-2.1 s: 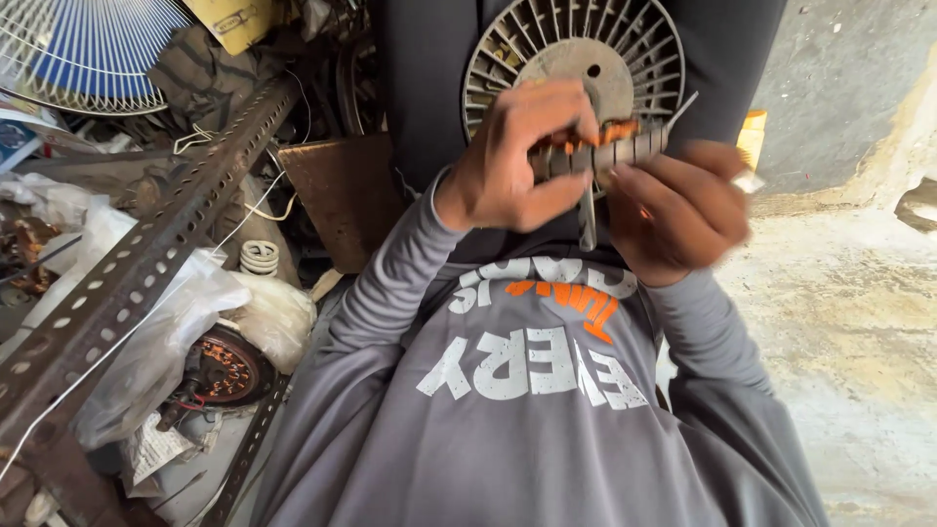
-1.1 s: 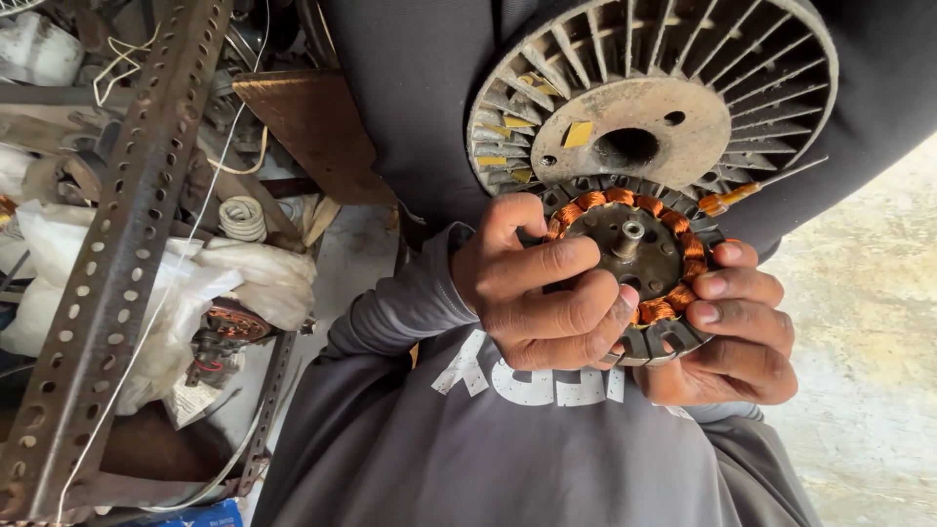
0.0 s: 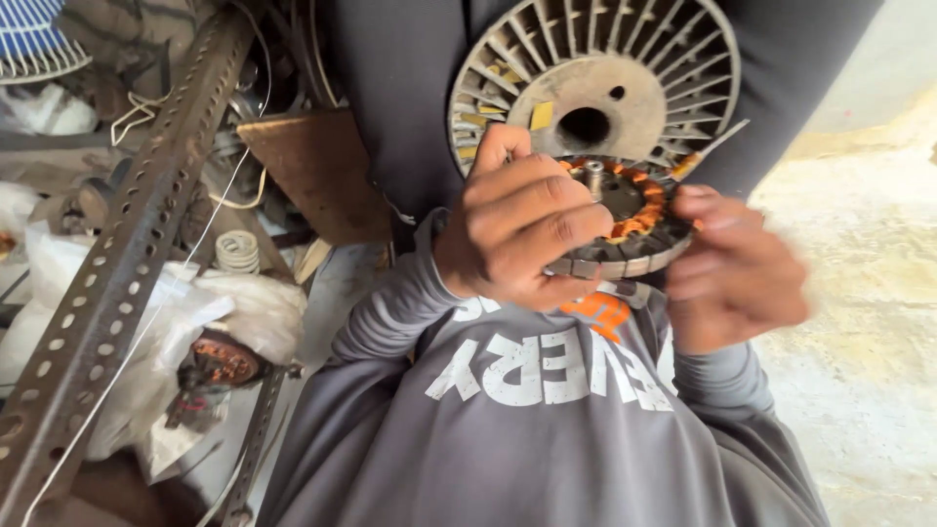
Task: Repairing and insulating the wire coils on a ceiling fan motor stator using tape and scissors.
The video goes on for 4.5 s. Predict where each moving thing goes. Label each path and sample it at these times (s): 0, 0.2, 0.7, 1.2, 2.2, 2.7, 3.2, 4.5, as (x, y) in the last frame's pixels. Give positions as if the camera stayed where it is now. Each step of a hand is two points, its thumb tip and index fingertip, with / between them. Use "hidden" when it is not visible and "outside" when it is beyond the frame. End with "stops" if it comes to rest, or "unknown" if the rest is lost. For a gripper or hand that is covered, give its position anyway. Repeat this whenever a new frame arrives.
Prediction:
fan motor stator with copper coils: (608, 217) (625, 242) (620, 228) (632, 193) (623, 200) (623, 197) (632, 194) (650, 197)
small screwdriver with amber handle: (694, 160) (694, 160) (798, 252) (697, 254) (697, 260) (699, 252) (644, 272) (656, 258)
left hand: (611, 259)/(603, 209) (616, 290)/(621, 233) (584, 260)/(628, 241) (623, 238)/(633, 219) (599, 244)/(620, 219) (616, 243)/(625, 218) (611, 244)/(657, 214) (645, 252)/(673, 217)
right hand: (675, 248)/(675, 256) (710, 203)/(712, 197) (786, 255)/(857, 214) (723, 259)/(739, 233) (714, 270)/(735, 234) (710, 260)/(733, 230) (675, 275)/(700, 298) (693, 263)/(710, 278)

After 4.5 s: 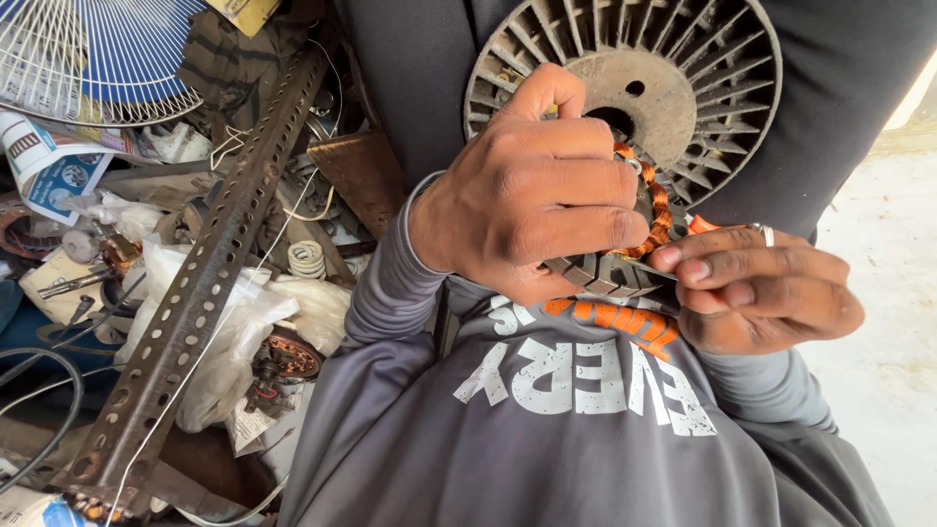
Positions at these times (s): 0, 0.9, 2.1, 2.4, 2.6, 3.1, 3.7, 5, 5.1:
fan motor stator with copper coils: (608, 215) (608, 213) (599, 224) (603, 225) (612, 225) (624, 259) (617, 257) (609, 285) (606, 299)
small screwdriver with amber handle: (671, 275) (702, 269) (712, 253) (694, 255) (779, 229) (717, 162) (692, 160) (749, 164) (741, 148)
left hand: (611, 270)/(624, 235) (629, 277)/(610, 238) (610, 271)/(618, 245) (609, 277)/(634, 250) (605, 273)/(632, 253) (639, 333)/(623, 254) (631, 334)/(619, 261) (635, 332)/(599, 278) (633, 332)/(600, 289)
right hand: (690, 283)/(721, 299) (718, 279)/(741, 258) (714, 249)/(721, 231) (717, 261)/(724, 246) (783, 231)/(807, 207) (739, 201)/(728, 181) (706, 198)/(692, 179) (726, 198)/(763, 166) (731, 236)/(773, 222)

